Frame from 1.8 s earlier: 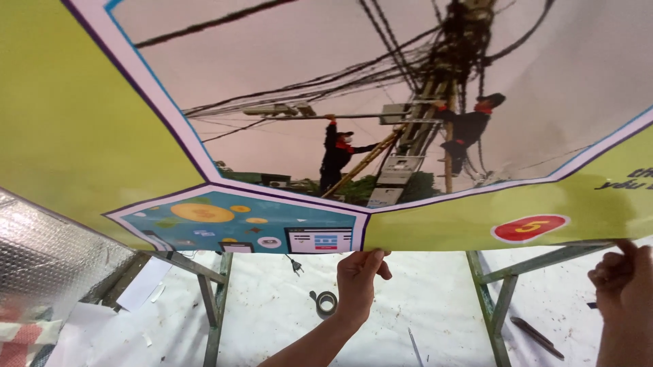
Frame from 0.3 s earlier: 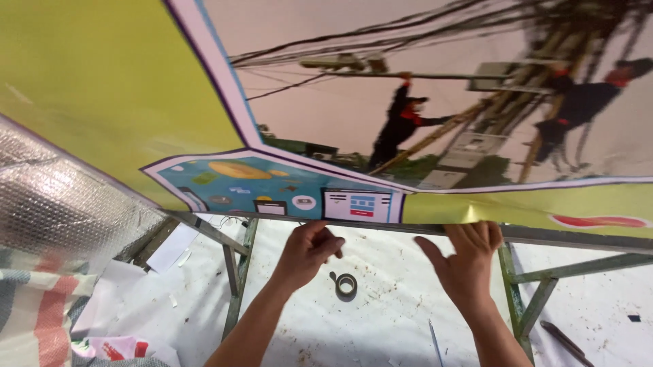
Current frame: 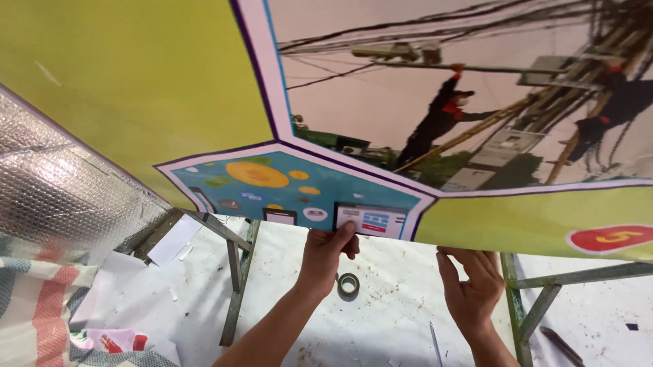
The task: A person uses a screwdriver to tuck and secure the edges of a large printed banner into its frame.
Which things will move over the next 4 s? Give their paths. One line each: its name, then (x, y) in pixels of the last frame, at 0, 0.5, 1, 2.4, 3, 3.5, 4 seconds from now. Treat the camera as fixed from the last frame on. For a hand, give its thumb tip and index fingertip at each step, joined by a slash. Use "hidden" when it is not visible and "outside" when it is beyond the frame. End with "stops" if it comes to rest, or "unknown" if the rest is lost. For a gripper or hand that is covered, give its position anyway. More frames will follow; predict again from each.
large green printed banner: (342, 122) (333, 134) (354, 122) (344, 130) (337, 115) stops
blue-handled screwdriver: (436, 347) (436, 347) (436, 347) (436, 347) (436, 347) (436, 347) (405, 324)
left hand: (352, 223)/(359, 225) (360, 226)/(360, 240) (311, 217)/(312, 238) (160, 199)/(155, 190) (150, 199)/(157, 201) (149, 192)/(140, 177) (182, 220)/(170, 202)
right hand: (443, 253)/(442, 249) (455, 245)/(440, 255) (474, 223)/(465, 229) (468, 246)/(458, 253) (589, 301)/(581, 292) unknown

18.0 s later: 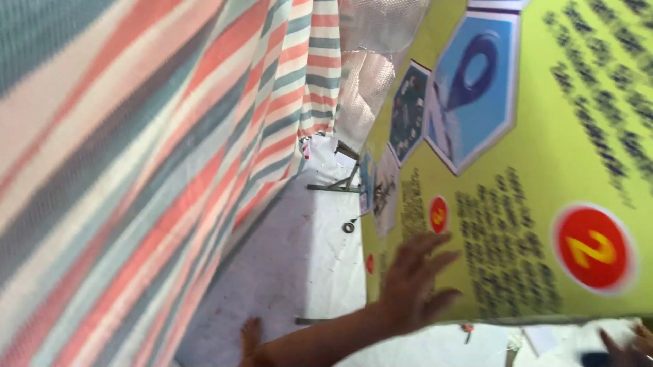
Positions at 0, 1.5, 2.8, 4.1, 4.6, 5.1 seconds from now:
blue-handled screwdriver: (597, 360) (546, 310) (546, 316) (563, 356) (524, 332) (504, 315)
thin black wire: hidden hidden outside (634, 244) stops
left hand: (458, 292)/(452, 255) (521, 312)/(527, 287) (505, 267)/(497, 235) (505, 333)/(493, 316) (491, 313)/(490, 310) (482, 320)/(476, 311)
right hand: (578, 344)/(577, 351) (493, 298)/(502, 287) (489, 300)/(502, 284) (533, 336)/(522, 334) (498, 320)/(497, 315) (483, 310)/(490, 316)

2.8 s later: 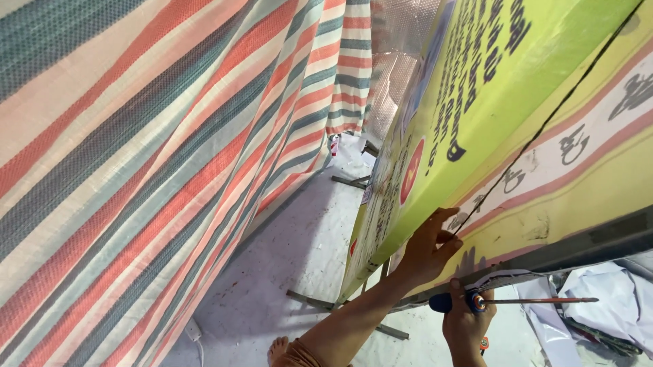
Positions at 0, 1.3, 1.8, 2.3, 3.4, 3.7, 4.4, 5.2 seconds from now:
blue-handled screwdriver: (510, 302) (512, 336) (489, 317) (473, 300) outside (439, 365) outside outside
thin black wire: (541, 133) (481, 170) stops
left hand: (460, 240)/(460, 212) (455, 305)/(445, 288) (449, 288)/(446, 283) (441, 295)/(436, 286) (437, 293)/(436, 289) stops
right hand: (454, 280)/(472, 268) (486, 314)/(477, 312) (465, 303)/(465, 298) (453, 293)/(459, 299) outside/(446, 366) outside/(444, 366) outside outside

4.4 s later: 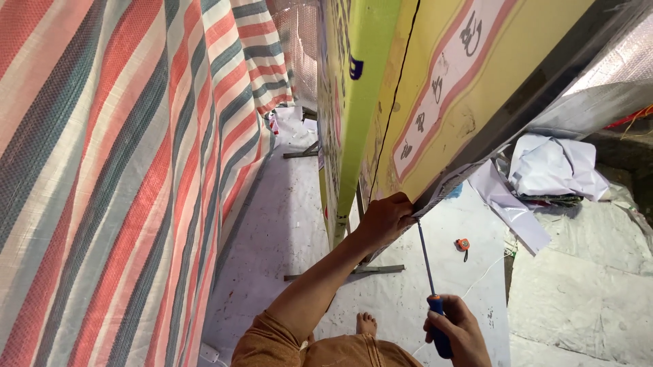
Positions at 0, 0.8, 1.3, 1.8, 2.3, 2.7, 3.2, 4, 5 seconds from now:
blue-handled screwdriver: (432, 288) (449, 288) (436, 291) (443, 289) (444, 290) (437, 293) stops
left hand: (414, 220)/(414, 214) (415, 222)/(415, 216) (414, 223)/(412, 218) (416, 222)/(413, 217) (416, 224)/(411, 218) (410, 227)/(406, 221) (435, 260)/(434, 257) (438, 255)/(432, 256) (431, 245)/(430, 252)
right hand: (430, 312)/(434, 299) (456, 321)/(462, 305) (448, 320)/(441, 306) (451, 322)/(453, 301) (452, 318)/(454, 301) (448, 321)/(437, 304) (443, 325)/(439, 305) (438, 342)/(443, 311) (428, 333)/(448, 306)

